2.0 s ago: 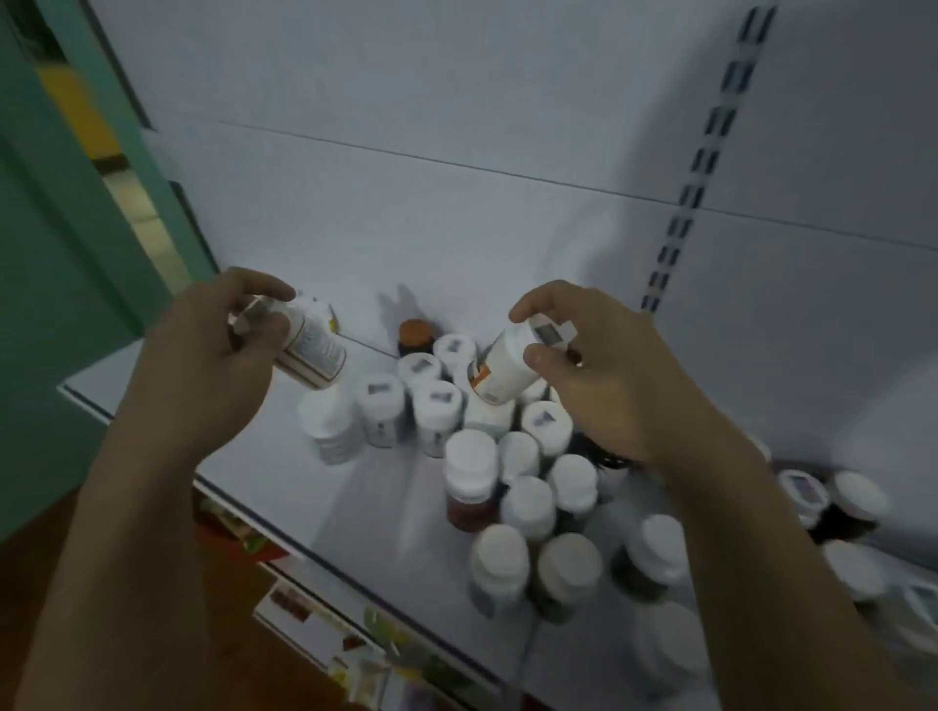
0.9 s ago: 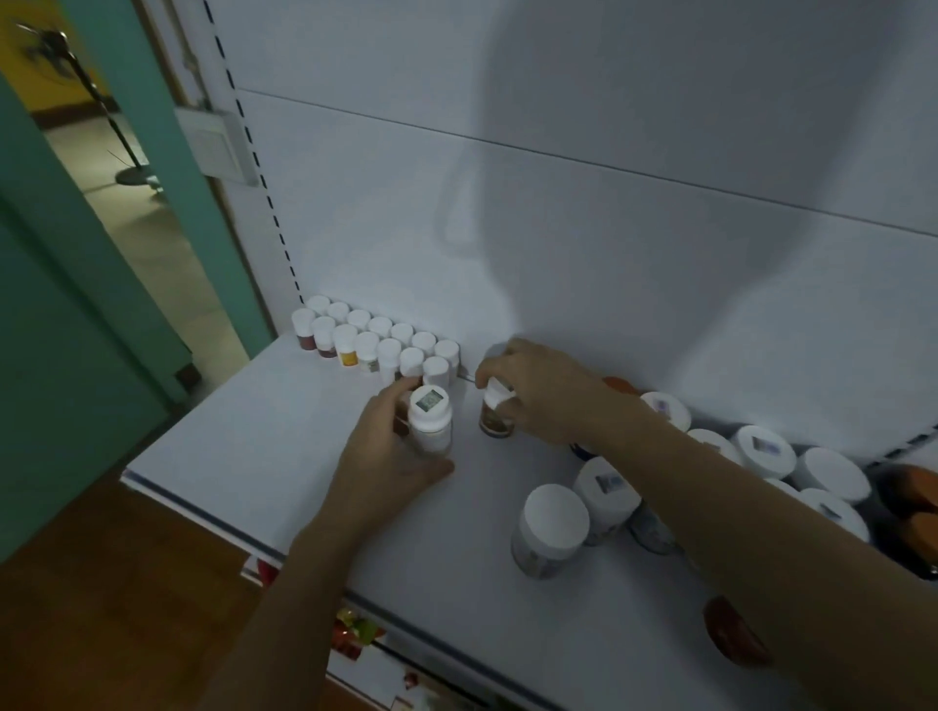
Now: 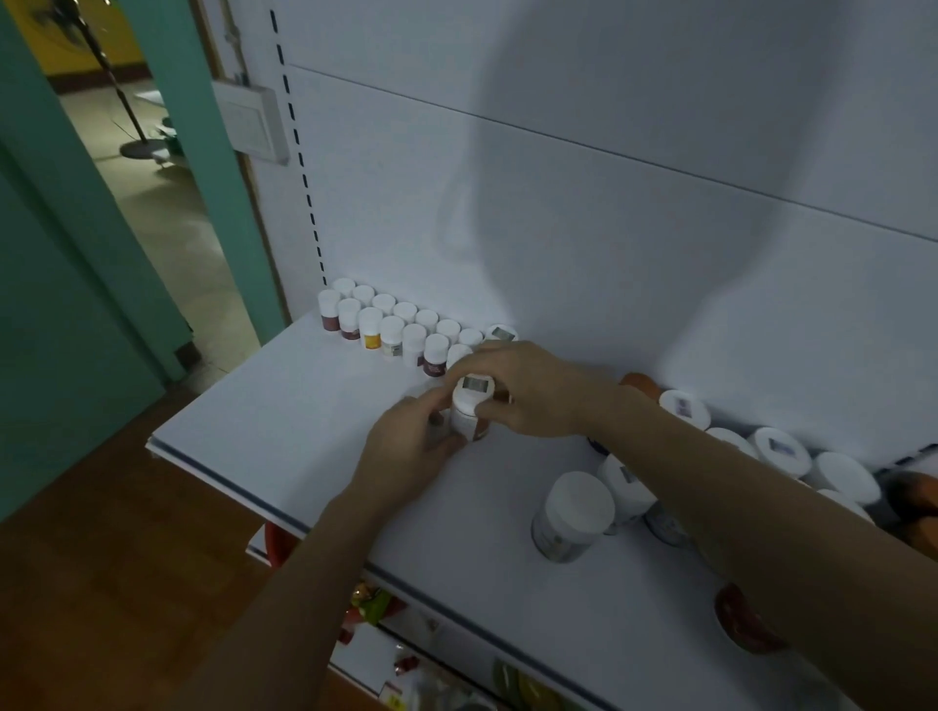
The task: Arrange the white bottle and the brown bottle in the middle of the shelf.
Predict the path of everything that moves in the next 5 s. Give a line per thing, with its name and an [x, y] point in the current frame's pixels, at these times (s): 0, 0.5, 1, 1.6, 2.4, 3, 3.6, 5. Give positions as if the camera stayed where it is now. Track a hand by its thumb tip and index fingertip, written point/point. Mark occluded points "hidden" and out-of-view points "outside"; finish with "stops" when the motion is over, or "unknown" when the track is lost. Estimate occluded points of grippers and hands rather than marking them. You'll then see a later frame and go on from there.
white bottle with orange label: [471, 406] [488, 386] stops
dark bottle with orange cap: [638, 388] [638, 388] [638, 388] [740, 362] [788, 381] outside outside outside
pair of white bottles with red labels: [773, 563] [773, 563] [773, 563] [773, 563] [768, 586] outside outside outside
left hand: [466, 436]/[460, 392] [458, 438]/[452, 405] [588, 421]/[596, 411] [757, 327]/[767, 316] [800, 367]/[823, 342] outside outside outside
right hand: [478, 415]/[454, 393] [467, 373]/[506, 351] [677, 348]/[683, 348] [933, 453]/outside [759, 502]/[784, 482] outside outside outside

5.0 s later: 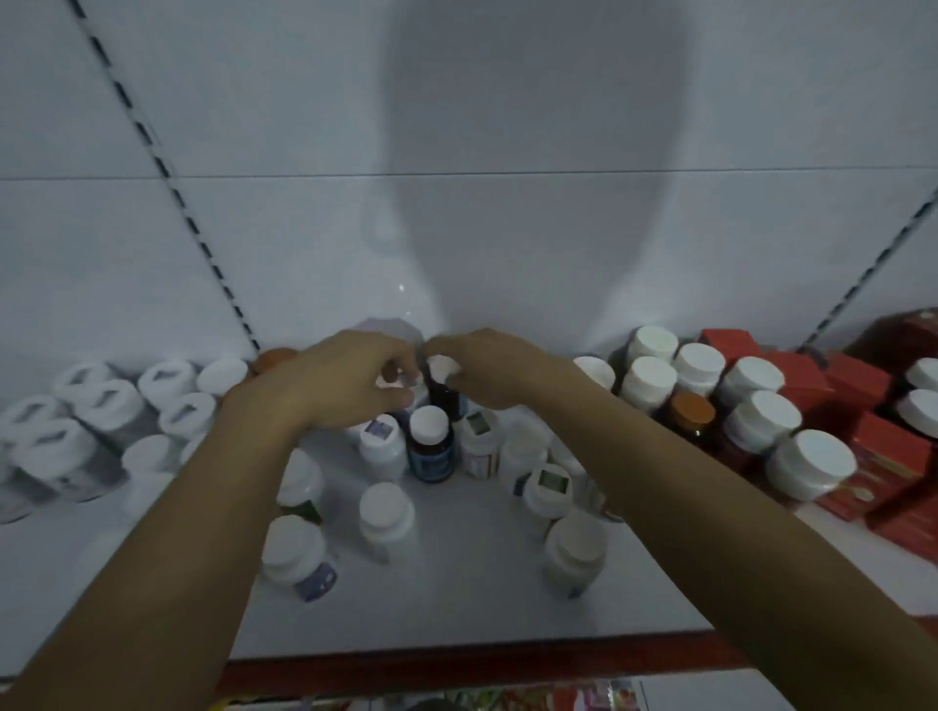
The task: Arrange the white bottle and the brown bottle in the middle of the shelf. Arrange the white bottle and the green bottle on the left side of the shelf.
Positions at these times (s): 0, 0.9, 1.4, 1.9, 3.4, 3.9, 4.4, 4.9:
white bottle with orange label: [479, 443] [479, 443] [479, 443] [479, 443] [234, 386] outside outside outside
white bottle with orange label: [621, 482] [621, 482] [621, 482] [621, 482] [380, 394] outside outside outside
dark bottle with orange cap: hidden [244, 418] [336, 325] [527, 372] hidden hidden hidden hidden
dark bottle with orange cap: [274, 361] [282, 390] [467, 292] [566, 325] hidden hidden hidden hidden
left hand: [417, 394]/[422, 378] [245, 428]/[245, 387] [330, 322]/[321, 276] [524, 385]/[540, 352] [164, 300]/[213, 344] outside outside outside
right hand: [449, 376]/[426, 354] [278, 386]/[269, 374] [488, 282]/[468, 236] [581, 316]/[561, 283] [418, 339]/[406, 323] outside outside outside

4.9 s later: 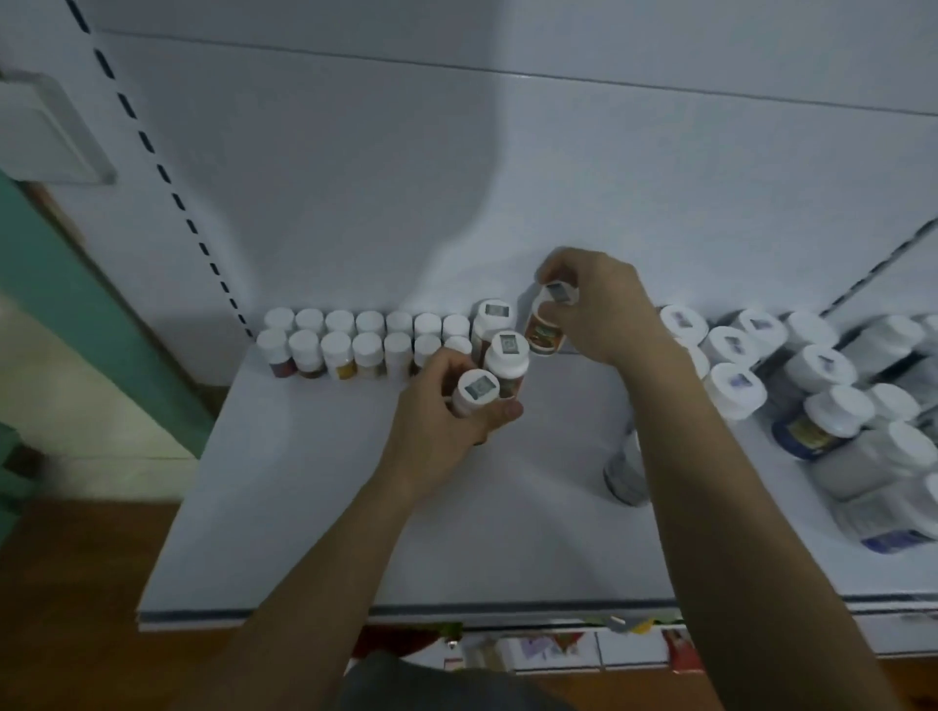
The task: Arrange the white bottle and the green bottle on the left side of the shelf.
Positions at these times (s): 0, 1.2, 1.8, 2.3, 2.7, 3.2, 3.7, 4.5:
white bottle with orange label: [506, 362] [506, 362] [506, 362] [506, 362] [506, 362] [493, 370] [489, 352] [494, 365]
white bottle with orange label: [475, 399] [440, 394] [439, 393] [439, 392] [439, 393] [446, 395] [503, 411] [536, 370]
white bottle with orange label: [550, 318] [536, 354] [536, 354] [530, 340] [534, 324] stops
left hand: [516, 411]/[479, 384] [474, 403]/[443, 372] [476, 404]/[445, 372] [475, 404]/[443, 376] [476, 405]/[444, 370] [477, 420]/[451, 374] [513, 441]/[502, 371] [500, 370]/[499, 344]
right hand: [547, 308]/[541, 284] [503, 320]/[480, 296] [530, 283]/[548, 279] [528, 317]/[547, 316] [499, 362]/[509, 337] [502, 374]/[495, 339] [508, 400]/[501, 360] [538, 367]/[549, 319]

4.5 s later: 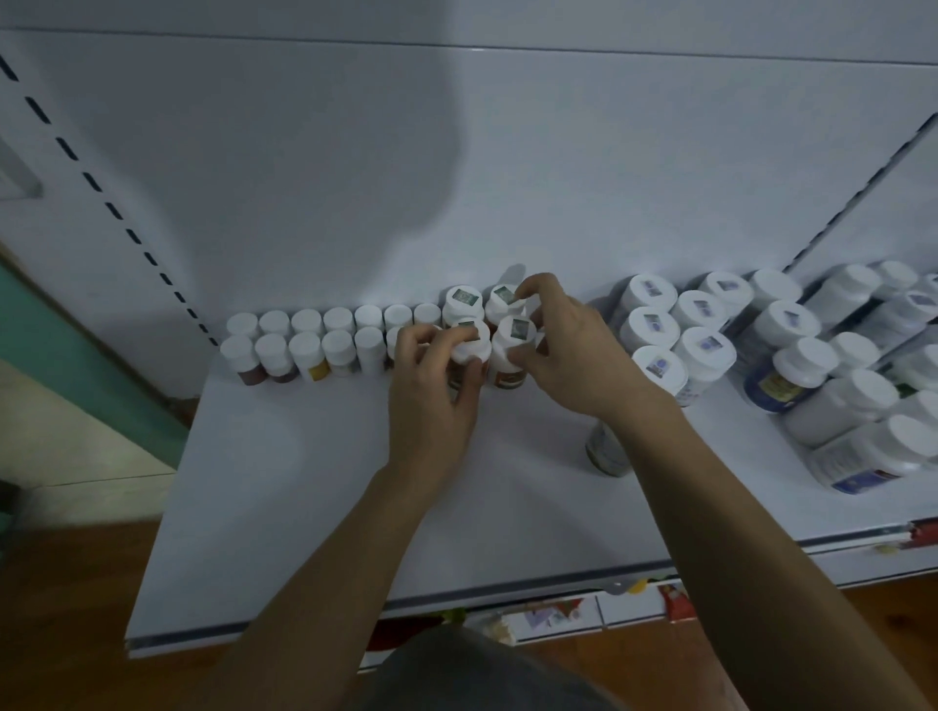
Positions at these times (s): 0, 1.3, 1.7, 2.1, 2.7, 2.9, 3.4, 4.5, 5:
wide white jar with plain lid: [608, 449] [608, 449] [608, 449] [608, 449] [608, 449] [607, 420] [594, 407] outside outside
pair of wide white jars with stickers: [682, 367] [682, 367] [682, 367] [682, 367] [682, 367] [674, 380] [662, 392] outside outside
left hand: [475, 356]/[471, 330] [467, 373]/[473, 331] [550, 317]/[552, 300] [774, 344]/[758, 315] [702, 372]/[654, 331] [684, 449]/[609, 378] [645, 445]/[612, 403] outside outside
right hand: [512, 349]/[520, 300] [502, 343]/[532, 303] [661, 320]/[671, 296] [907, 338]/[898, 316] [738, 352]/[708, 310] [680, 402]/[635, 338] [649, 400]/[640, 339] outside outside

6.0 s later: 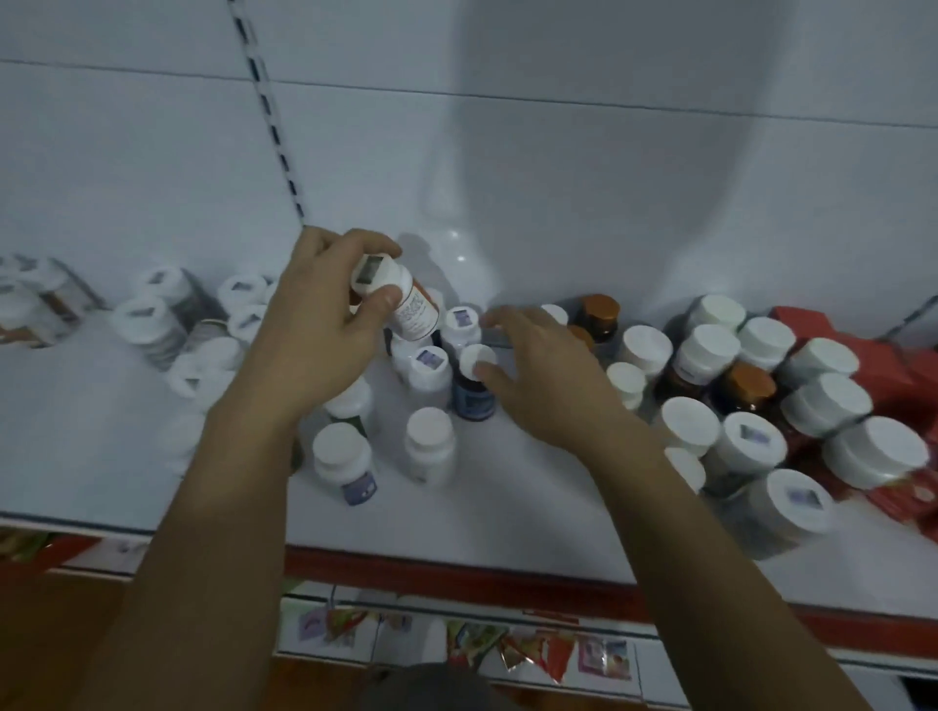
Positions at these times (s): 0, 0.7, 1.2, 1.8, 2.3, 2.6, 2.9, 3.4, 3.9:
white bottle with orange label: [399, 296] [299, 294] [220, 296] [51, 240] [17, 281] [103, 307] [95, 295] [87, 293] [87, 293]
wide white jar with sticker: [150, 330] [150, 330] [150, 330] [150, 330] [150, 330] [150, 330] [150, 330] [150, 330] [159, 293]
wide white jar with sticker: [242, 301] [242, 301] [242, 301] [242, 301] [242, 301] [242, 301] [242, 301] [242, 301] [214, 300]
white bottle with blue label: [429, 446] [425, 438] [401, 376] hidden hidden hidden hidden hidden hidden
left hand: [386, 289]/[397, 247] [283, 284]/[285, 246] [188, 281]/[195, 248] [5, 215]/[18, 184] outside outside outside outside [158, 296]/[168, 273]
right hand: [476, 363]/[483, 326] [405, 448]/[403, 416] [419, 376]/[390, 350] [85, 292]/[102, 234] outside [67, 334]/[106, 284] [71, 316]/[102, 287] [72, 307]/[77, 279] [108, 289]/[131, 255]

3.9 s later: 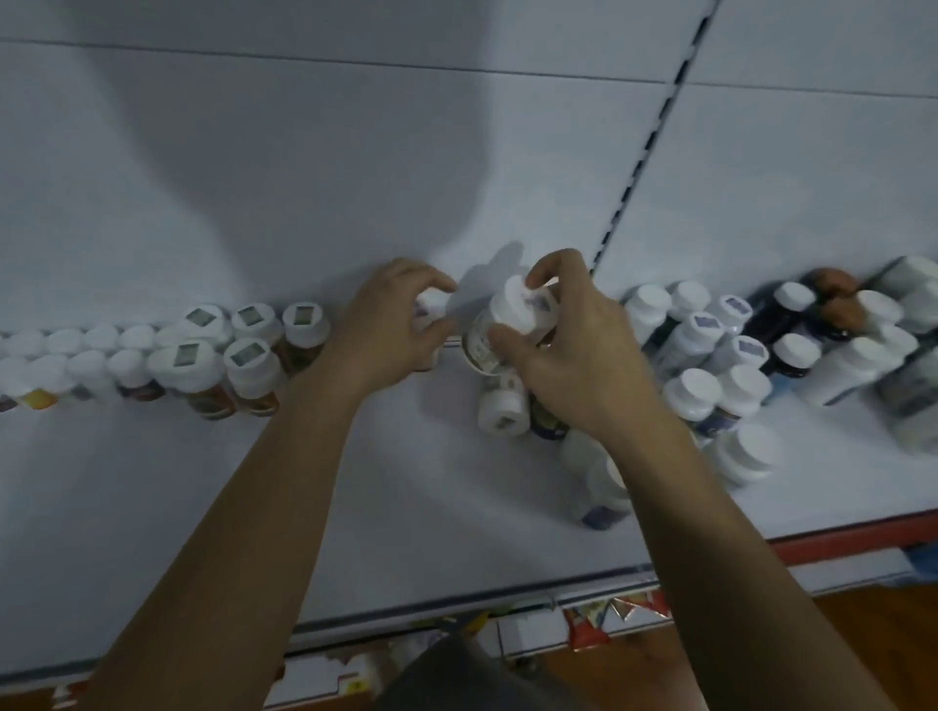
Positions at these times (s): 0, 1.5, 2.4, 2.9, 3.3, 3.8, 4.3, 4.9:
wide white jar with sticker: [427, 325] [838, 432] [859, 407] stops
wide white jar with sticker: [506, 324] [933, 365] hidden hidden hidden hidden hidden hidden
wide white jar with sticker: [504, 403] [504, 403] [504, 403] [504, 403] [504, 403] [504, 380] [444, 332] [682, 319]
white bottle with purple label: [605, 494] [605, 494] [605, 494] [604, 486] [579, 479] [500, 466] [500, 466] [508, 452]
white bottle with purple label: [761, 461] [761, 461] [761, 461] [754, 436] [737, 447] stops
left hand: [448, 328]/[450, 301] [922, 450]/outside [699, 370]/[702, 353] [666, 490]/[644, 446] [632, 495]/[614, 435] [540, 402]/[492, 373] [464, 349]/[427, 317] [522, 497]/[514, 431]
right hand: [495, 329]/[532, 287] outside [786, 388]/[759, 359] [755, 457]/[728, 401] [653, 391]/[633, 372] [570, 386]/[546, 368] [495, 390]/[481, 310] [642, 345]/[685, 290]

